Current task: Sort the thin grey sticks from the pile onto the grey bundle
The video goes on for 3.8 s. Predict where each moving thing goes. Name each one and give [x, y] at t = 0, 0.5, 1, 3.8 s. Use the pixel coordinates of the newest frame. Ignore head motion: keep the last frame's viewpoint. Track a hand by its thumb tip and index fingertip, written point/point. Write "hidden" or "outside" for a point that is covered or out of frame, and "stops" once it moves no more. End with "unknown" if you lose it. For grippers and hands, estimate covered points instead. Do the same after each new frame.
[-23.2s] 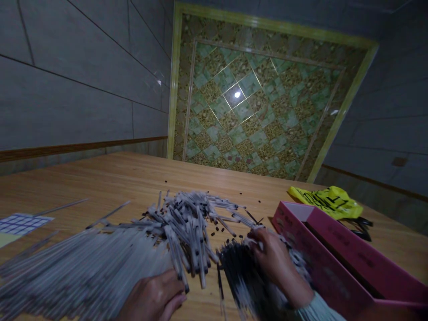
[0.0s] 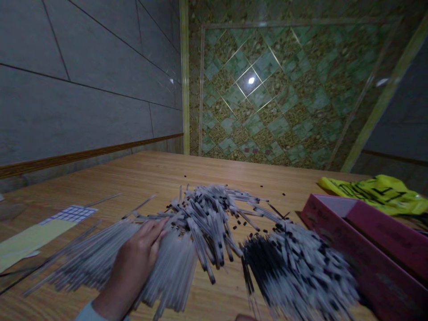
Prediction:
left hand: [162, 236]/[170, 221] [154, 246]/[163, 234] [174, 251]/[180, 239] [226, 258]/[221, 258]

